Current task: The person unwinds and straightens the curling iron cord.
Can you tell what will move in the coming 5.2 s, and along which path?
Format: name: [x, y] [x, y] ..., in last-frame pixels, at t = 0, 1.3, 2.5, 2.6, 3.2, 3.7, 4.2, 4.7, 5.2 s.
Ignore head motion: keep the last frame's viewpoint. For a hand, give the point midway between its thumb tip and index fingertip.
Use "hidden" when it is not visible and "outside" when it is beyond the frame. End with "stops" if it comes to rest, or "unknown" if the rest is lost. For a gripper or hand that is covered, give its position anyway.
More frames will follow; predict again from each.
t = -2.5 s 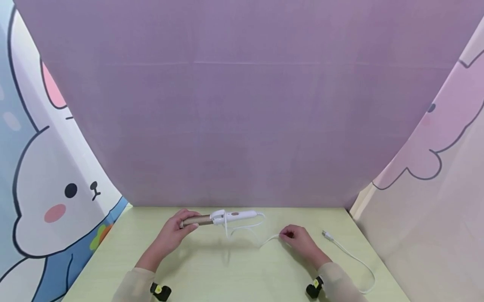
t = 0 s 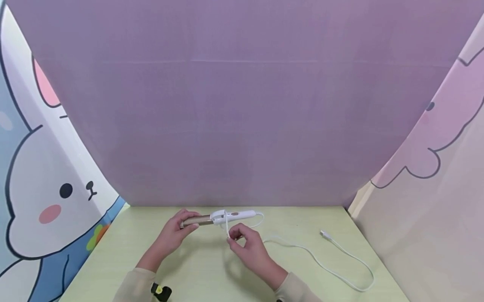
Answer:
white and gold curling iron with cord: [219, 218] [221, 221] [207, 219] [206, 220] [197, 224] [193, 228] [191, 232] stops
left hand: [198, 222] [200, 223] [186, 224] [184, 225] [176, 228] [172, 232] [171, 234] stops
right hand: [226, 240] [256, 207] [268, 216] [270, 216] [282, 216] [289, 216] [292, 220] stops

